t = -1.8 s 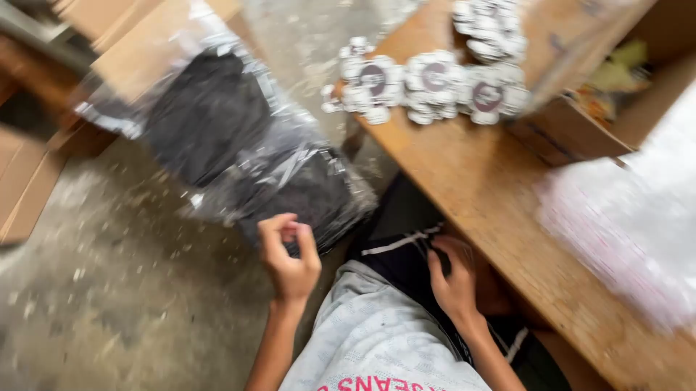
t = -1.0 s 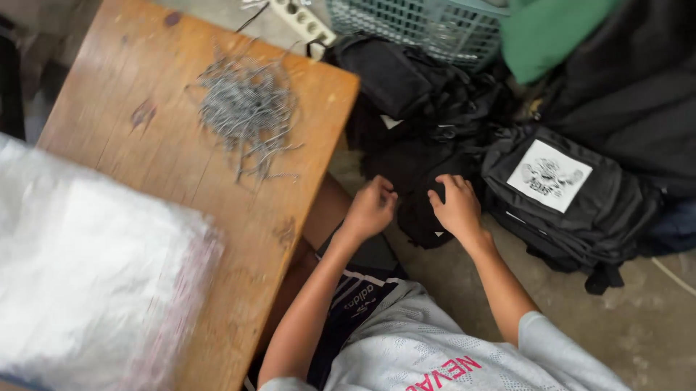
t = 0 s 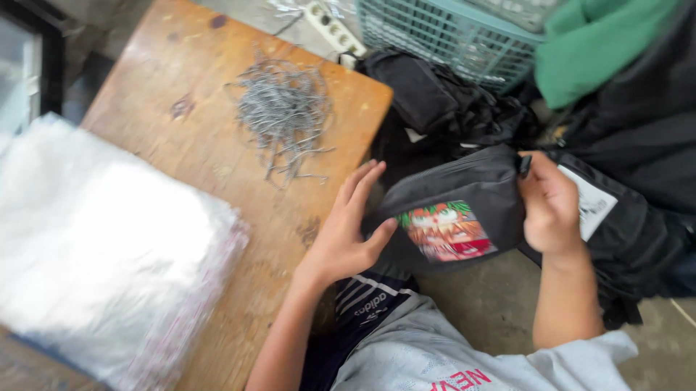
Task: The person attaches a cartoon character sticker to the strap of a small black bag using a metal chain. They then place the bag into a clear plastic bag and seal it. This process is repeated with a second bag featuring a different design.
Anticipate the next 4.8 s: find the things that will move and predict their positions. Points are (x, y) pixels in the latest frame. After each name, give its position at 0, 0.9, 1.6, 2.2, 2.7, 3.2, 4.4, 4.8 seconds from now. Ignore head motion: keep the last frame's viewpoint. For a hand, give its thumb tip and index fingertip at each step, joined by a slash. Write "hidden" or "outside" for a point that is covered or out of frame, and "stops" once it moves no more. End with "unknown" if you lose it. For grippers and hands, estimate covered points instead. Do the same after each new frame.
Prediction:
black pouch with anime print: (451, 215) (120, 273) (122, 261) stops
cartoon character tag: hidden hidden hidden hidden hidden outside (120, 311) (104, 289)
metal ball chain: hidden hidden hidden (200, 107) outside hidden hidden hidden
left hand: (391, 223)/(384, 166) outside (103, 378)/(101, 373) (110, 368)/(107, 358) outside outside (76, 364)/(92, 354) (67, 328)/(79, 318)
right hand: (523, 170)/(507, 168) (28, 251)/(23, 232) (171, 127)/(175, 128) (194, 117)/(196, 117) outside outside unknown

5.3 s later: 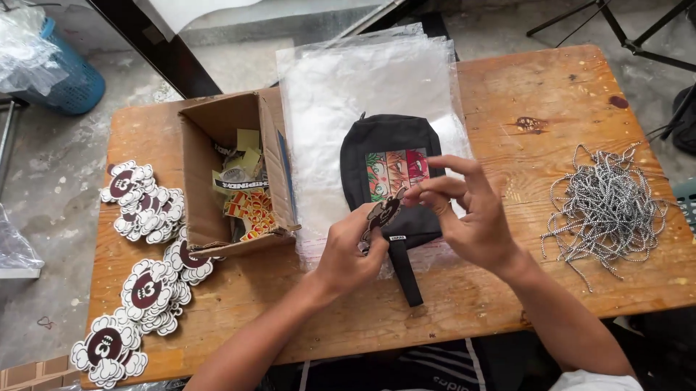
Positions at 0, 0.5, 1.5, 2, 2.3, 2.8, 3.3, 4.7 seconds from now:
cartoon character tag: (383, 214) (407, 221) (396, 215) (406, 198) (439, 192) (434, 202) (417, 215) (417, 226)
metal ball chain: (400, 193) (401, 212) (405, 211) (437, 188) (426, 200) (409, 220) (392, 238) (394, 220)
left hand: (377, 227)/(395, 207) (375, 230)/(395, 201) (374, 221)/(396, 201) (375, 222)/(395, 198) (380, 259)/(388, 229) (394, 249)/(394, 259) (375, 240)/(369, 250) (386, 219)/(391, 212)
right hand: (421, 192)/(420, 163) (404, 214)/(406, 214) (413, 213)/(405, 207) (457, 172)/(454, 174) (423, 236)/(419, 230) (408, 253)/(410, 254) (428, 219)/(415, 230) (401, 217)/(400, 205)

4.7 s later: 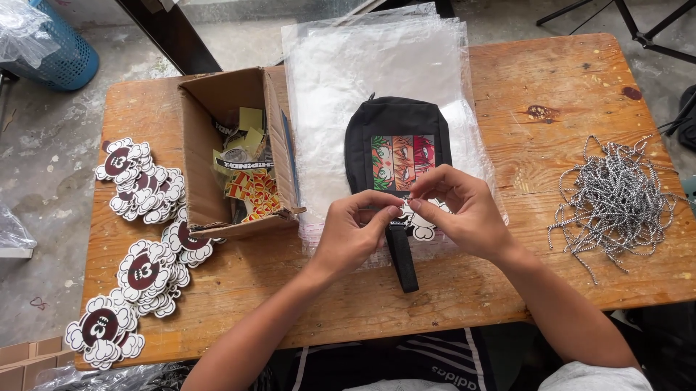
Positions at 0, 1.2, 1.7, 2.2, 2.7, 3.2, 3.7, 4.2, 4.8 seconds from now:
cartoon character tag: (425, 215) (425, 215) (422, 213) (425, 213) (421, 209) (426, 211) (424, 200) (418, 205) (417, 216)
left hand: (396, 207)/(401, 200) (390, 210)/(394, 197) (394, 213)/(407, 209) (387, 207)/(389, 210) (399, 213)/(405, 210) (396, 214)/(397, 212) (392, 214)/(391, 214) (396, 211)/(396, 213) (392, 213)/(396, 218)
right hand: (412, 205)/(411, 192) (405, 212)/(397, 212) (406, 204)/(401, 209) (408, 205)/(408, 207) (409, 209)/(403, 215) (402, 210)/(400, 202) (402, 214)/(399, 216) (406, 209)/(403, 214) (399, 215)/(399, 213)

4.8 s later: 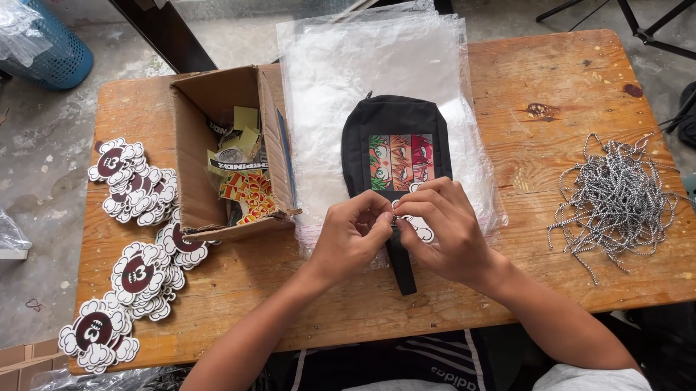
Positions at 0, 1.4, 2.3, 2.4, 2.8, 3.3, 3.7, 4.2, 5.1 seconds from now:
black pouch with anime print: (397, 160) (397, 160) (397, 160) (397, 160) (394, 166) (414, 190) (462, 228) (491, 257) (507, 288)
cartoon character tag: (416, 217) (409, 215) (419, 188) (428, 181) (411, 179) (434, 189) (478, 236) (504, 258) (523, 284)
metal ball chain: (394, 216) (393, 215) (399, 213) (402, 213) (392, 213) (428, 239) (467, 289) (509, 304) (533, 333)
left hand: (390, 215)/(394, 220) (388, 207)/(390, 209) (377, 201)/(378, 197) (376, 201)/(376, 196) (364, 196)/(343, 166) (386, 194)/(389, 193) (462, 251)/(446, 238) (369, 233)/(364, 214) (388, 248)/(376, 235)
right hand: (397, 217)/(397, 215) (409, 207)/(401, 209) (434, 180)/(422, 186) (432, 180)/(423, 188) (426, 174)/(454, 152) (492, 185)/(507, 160) (507, 280)/(510, 253) (536, 302)/(534, 272) (565, 334)/(555, 298)

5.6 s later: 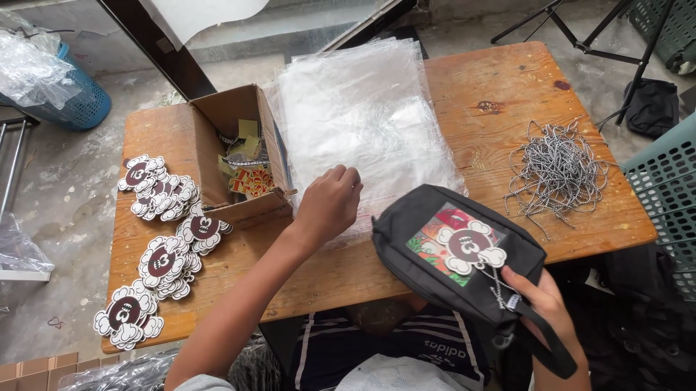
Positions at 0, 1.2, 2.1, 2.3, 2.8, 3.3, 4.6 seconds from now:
black pouch with anime print: (459, 252) (382, 127) (383, 135) stops
cartoon character tag: (470, 247) (380, 112) (381, 123) (381, 136) stops
left hand: (359, 187)/(353, 191) (373, 214)/(362, 197) (314, 238)/(316, 223) (326, 251)/(313, 230) (383, 211)/(371, 170) (280, 214)/(253, 179) (369, 243)/(359, 208)
right hand: (505, 267)/(498, 243) (428, 143)/(406, 140) (403, 196)/(416, 165) (422, 237)/(429, 214) (371, 195)/(382, 150) (270, 145)/(267, 134) (425, 194)/(420, 175)

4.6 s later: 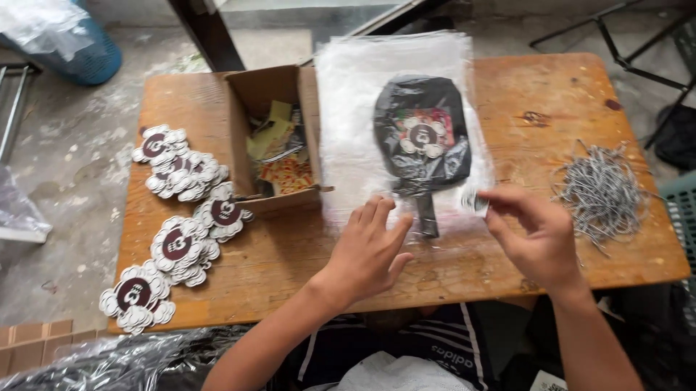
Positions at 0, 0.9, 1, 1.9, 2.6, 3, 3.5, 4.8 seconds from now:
black pouch with anime print: (422, 133) (422, 133) (422, 133) (422, 133) (422, 133) (440, 151) (439, 154) (480, 129)
cartoon character tag: (423, 136) (423, 136) (423, 136) (423, 136) (423, 136) (445, 153) (443, 156) hidden
clear plastic bag: (405, 141) (421, 153) (420, 153) (417, 156) (415, 151) (410, 136) (408, 133) (439, 109)
small black-and-white sticker: (474, 201) hidden hidden (451, 134) (451, 134) (455, 143) (454, 146) hidden
left hand: (409, 256)/(405, 219) (438, 205)/(436, 200) (437, 207)/(435, 204) (345, 270)/(373, 240) (353, 245)/(357, 241) (356, 191)/(355, 191) (374, 196)/(378, 182) (438, 175)/(433, 137)
right hand: (484, 215)/(483, 194) (402, 176)/(422, 160) (388, 155)/(424, 135) (520, 246)/(510, 231) (506, 233)/(499, 230) (520, 171)/(514, 180) (507, 177)/(503, 189) (501, 146)/(511, 139)

